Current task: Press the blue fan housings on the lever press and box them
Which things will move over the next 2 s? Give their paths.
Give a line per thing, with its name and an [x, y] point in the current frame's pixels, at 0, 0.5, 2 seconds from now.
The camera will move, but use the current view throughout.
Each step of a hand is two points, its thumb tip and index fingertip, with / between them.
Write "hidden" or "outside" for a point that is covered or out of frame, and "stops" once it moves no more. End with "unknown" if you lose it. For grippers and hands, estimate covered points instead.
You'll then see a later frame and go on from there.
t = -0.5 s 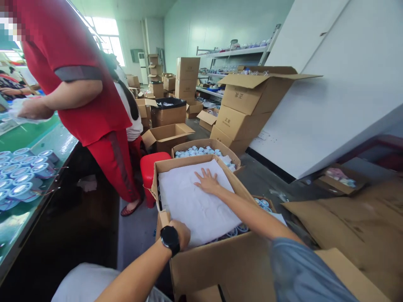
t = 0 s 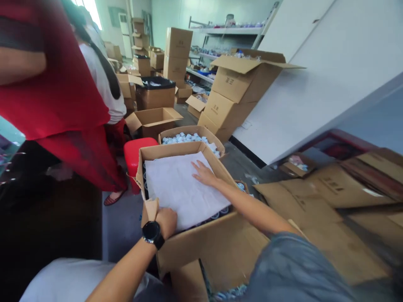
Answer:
left hand: [175, 220]/[173, 222] [174, 195]/[172, 187] [174, 188]/[167, 177]
right hand: [196, 177]/[195, 166] [226, 206]/[217, 192] [224, 199]/[216, 190]

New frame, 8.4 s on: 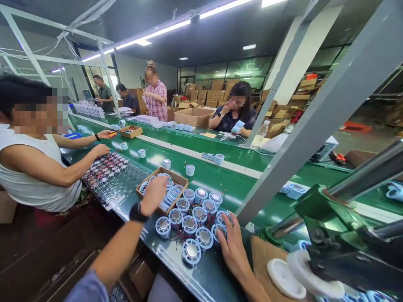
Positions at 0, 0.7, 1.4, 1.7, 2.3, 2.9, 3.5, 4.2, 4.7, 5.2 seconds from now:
blue fan housing: [219, 233] [217, 232] outside outside outside [235, 297] [241, 270] [282, 261] [290, 263] [242, 259]
blue plastic ring: hidden [182, 218] [216, 284] [220, 287] [244, 301] [243, 295] [250, 274] hidden hidden [246, 259]
left hand: [166, 185]/[171, 183] [185, 219]/[192, 221] [218, 300]/[218, 292] outside/[224, 290] outside/[246, 272] outside/[247, 273] [259, 296]/[257, 267] [308, 301]/[295, 251] outside/[281, 238] [251, 280]/[246, 251]
right hand: [220, 231]/[221, 215] [220, 236]/[216, 226] outside outside outside/[264, 295] outside/[265, 287] unknown

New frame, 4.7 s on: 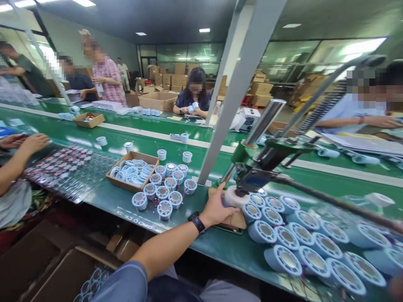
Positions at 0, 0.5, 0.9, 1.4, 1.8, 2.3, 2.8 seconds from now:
blue fan housing: [232, 198] [205, 206] [190, 205] [193, 197] [196, 191] [199, 183] [199, 183]
blue fan housing: [190, 186] [190, 186] [190, 187] [183, 184] [196, 183] [225, 239] [221, 238]
blue plastic ring: hidden [206, 204] hidden hidden hidden [199, 181] [199, 181]
blue plastic ring: hidden hidden hidden hidden [129, 161] [195, 223] [199, 222]
left hand: [240, 212]/[225, 182] [209, 214]/[205, 198] [183, 213]/[191, 196] [137, 167]/[134, 164] [131, 157]/[132, 157] [184, 227]/[200, 223] [194, 233]/[204, 210]

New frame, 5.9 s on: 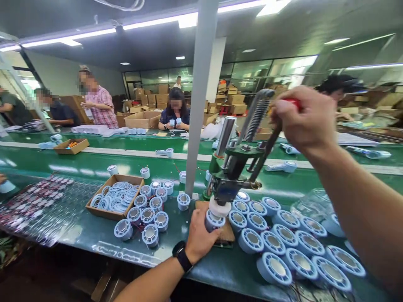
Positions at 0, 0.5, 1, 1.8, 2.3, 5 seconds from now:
blue fan housing: [215, 220] [185, 215] stops
blue fan housing: hidden hidden hidden [226, 260] [231, 268] [207, 236]
blue plastic ring: [215, 217] [185, 212] stops
blue plastic ring: hidden hidden hidden [192, 252] [194, 252] [207, 233]
left hand: [219, 231]/[212, 208] [183, 232]/[181, 207] [123, 184]/[125, 184] [186, 252]/[199, 243] [194, 262]/[195, 236] [209, 241]/[207, 221]

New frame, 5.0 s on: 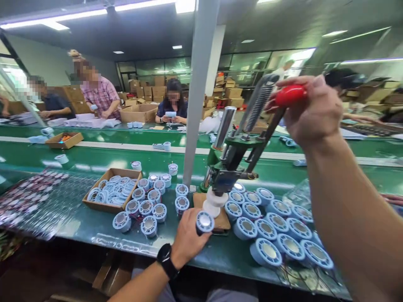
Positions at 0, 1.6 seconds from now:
blue fan housing: [204, 223] [176, 198]
blue plastic ring: [205, 221] [176, 196]
left hand: [206, 228]/[205, 209] [182, 214]/[183, 204]

